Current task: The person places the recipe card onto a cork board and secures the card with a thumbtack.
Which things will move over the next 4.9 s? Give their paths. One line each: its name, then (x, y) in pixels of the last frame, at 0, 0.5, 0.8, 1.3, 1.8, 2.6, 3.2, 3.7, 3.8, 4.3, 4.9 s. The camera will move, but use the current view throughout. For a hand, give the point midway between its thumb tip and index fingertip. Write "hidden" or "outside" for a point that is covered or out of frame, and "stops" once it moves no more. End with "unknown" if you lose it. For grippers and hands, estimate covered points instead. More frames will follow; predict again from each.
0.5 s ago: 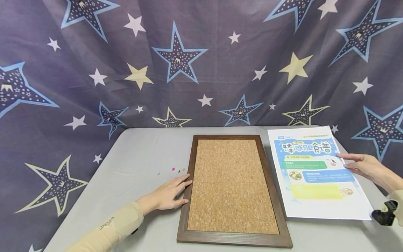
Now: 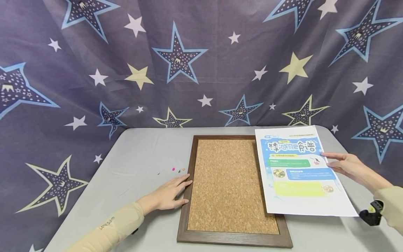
colorful printed recipe sheet: hidden (282, 169) (271, 171) (253, 174) (241, 176) (232, 178) stops

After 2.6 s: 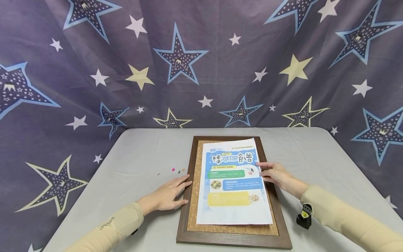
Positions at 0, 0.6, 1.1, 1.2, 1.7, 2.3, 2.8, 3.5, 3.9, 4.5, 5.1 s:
right hand: (254, 168) (252, 170) (251, 172) (251, 172) (251, 172) (251, 172) (250, 172) (248, 179) (248, 183) (248, 183) unknown

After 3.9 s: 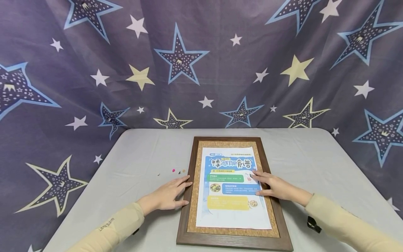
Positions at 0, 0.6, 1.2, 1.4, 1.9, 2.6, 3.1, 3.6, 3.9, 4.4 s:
dark thumbtack: (179, 172) hidden hidden hidden hidden (179, 173) (180, 173) (180, 173) (185, 170) (200, 164)
left hand: (187, 191) (183, 182) (179, 175) (178, 174) (177, 174) (176, 174) (176, 174) (176, 173) (181, 169) (197, 163)

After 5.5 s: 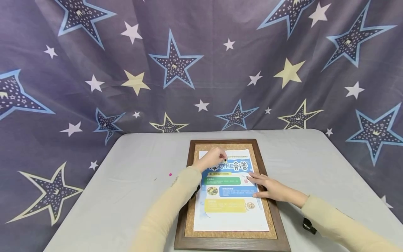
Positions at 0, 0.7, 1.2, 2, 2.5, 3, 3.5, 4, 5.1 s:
dark thumbtack: (225, 160) (243, 157) (248, 159) stops
left hand: (221, 158) (238, 156) (244, 157) stops

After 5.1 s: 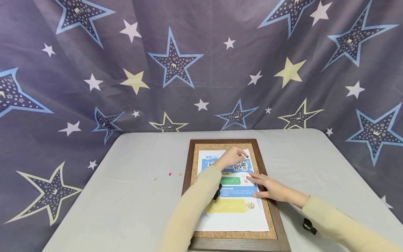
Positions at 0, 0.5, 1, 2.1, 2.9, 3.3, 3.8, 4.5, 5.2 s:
left hand: (241, 157) (234, 158) (221, 159) (185, 166) (177, 173) stops

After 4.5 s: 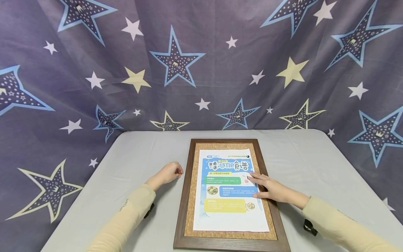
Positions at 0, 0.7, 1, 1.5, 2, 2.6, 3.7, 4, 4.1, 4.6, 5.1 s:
pink thumbtack: hidden (179, 173) (179, 172) (183, 165) (191, 159) (197, 158) (202, 156) stops
left hand: (178, 174) (178, 173) (178, 172) (181, 163) (189, 159) (196, 157) (200, 156) stops

